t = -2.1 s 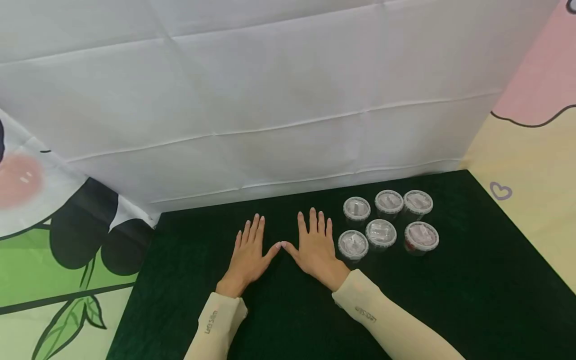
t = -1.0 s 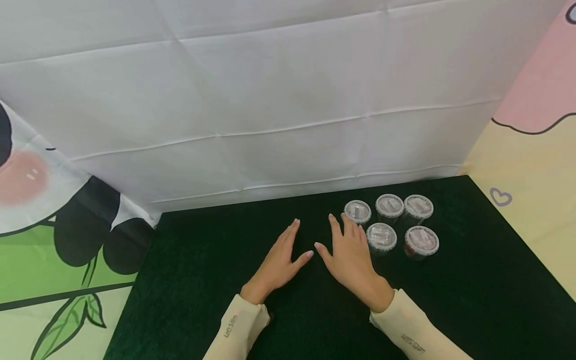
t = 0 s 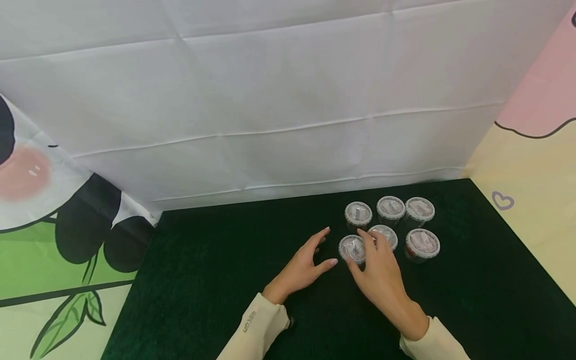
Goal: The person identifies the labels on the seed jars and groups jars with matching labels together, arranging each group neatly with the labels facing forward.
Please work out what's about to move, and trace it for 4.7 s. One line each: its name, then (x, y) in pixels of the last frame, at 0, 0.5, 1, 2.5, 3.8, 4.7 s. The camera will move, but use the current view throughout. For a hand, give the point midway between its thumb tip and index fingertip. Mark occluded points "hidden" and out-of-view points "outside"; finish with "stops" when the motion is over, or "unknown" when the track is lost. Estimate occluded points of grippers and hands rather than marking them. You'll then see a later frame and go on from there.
seed jar with purple label: (352, 251) (352, 251) (352, 251) (326, 252) (315, 255) (315, 260)
left hand: (325, 243) (333, 244) (337, 246) (312, 241) (302, 242) (301, 244)
right hand: (345, 244) (351, 252) (354, 255) (328, 244) (316, 245) (318, 243)

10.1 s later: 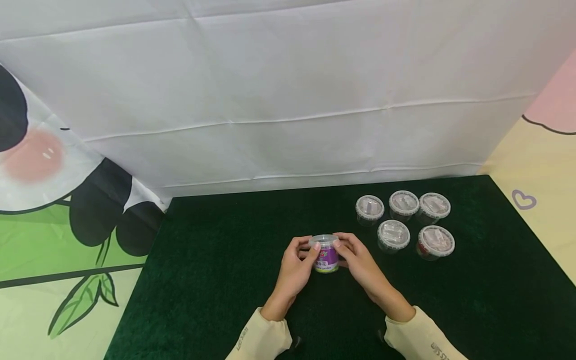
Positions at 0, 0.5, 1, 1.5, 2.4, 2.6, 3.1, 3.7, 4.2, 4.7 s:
seed jar with purple label: (326, 254) (328, 255) (327, 257) (321, 256) (293, 243) (286, 240) (271, 237) (260, 230) (252, 224) (249, 219)
left hand: (308, 239) (308, 240) (308, 241) (304, 240) (275, 230) (267, 229) (253, 226) (242, 222) (236, 218) (232, 216)
right hand: (326, 238) (328, 238) (327, 239) (321, 239) (293, 227) (285, 225) (268, 223) (257, 218) (249, 216) (246, 213)

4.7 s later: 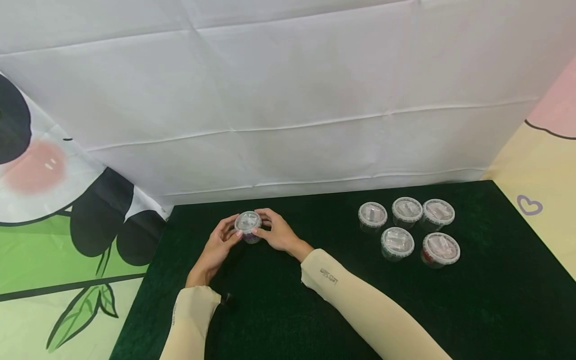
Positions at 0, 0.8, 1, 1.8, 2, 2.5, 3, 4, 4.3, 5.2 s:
left hand: (233, 223) (233, 223) (233, 223) (229, 221) (235, 222) (262, 231) (285, 238) (320, 245) (329, 246) (350, 249)
right hand: (247, 220) (246, 220) (247, 220) (267, 215) (273, 217) (289, 221) (311, 229) (350, 256) (361, 259) (393, 263)

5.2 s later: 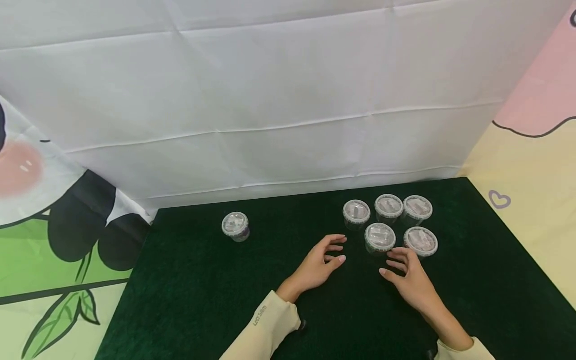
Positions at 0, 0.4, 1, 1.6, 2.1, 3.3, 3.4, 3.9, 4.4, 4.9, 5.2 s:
seed jar with teal label: (379, 240) (379, 240) (379, 240) (379, 241) (374, 243) (346, 256) (345, 256) (336, 254) (333, 255) (330, 258) (325, 255)
left hand: (336, 245) (345, 244) (358, 243) (363, 244) (359, 246) (332, 245) (331, 245) (324, 245) (318, 243) (317, 244) (313, 243)
right hand: (377, 258) (382, 252) (379, 244) (378, 241) (374, 241) (346, 249) (345, 249) (337, 246) (335, 245) (332, 245) (330, 245)

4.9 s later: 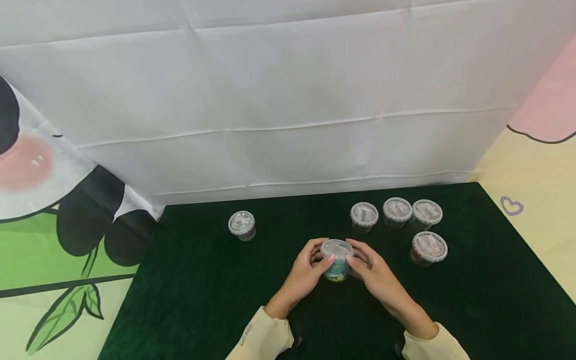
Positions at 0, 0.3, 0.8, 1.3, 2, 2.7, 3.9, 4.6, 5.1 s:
seed jar with teal label: (337, 260) (332, 257) (332, 259) (333, 260) (330, 259) (333, 263) (330, 264) (312, 267) (281, 271)
left hand: (323, 246) (319, 245) (319, 246) (316, 244) (315, 245) (315, 246) (313, 249) (295, 254) (264, 259)
right hand: (339, 248) (337, 247) (334, 246) (337, 244) (334, 246) (333, 246) (330, 249) (311, 251) (279, 256)

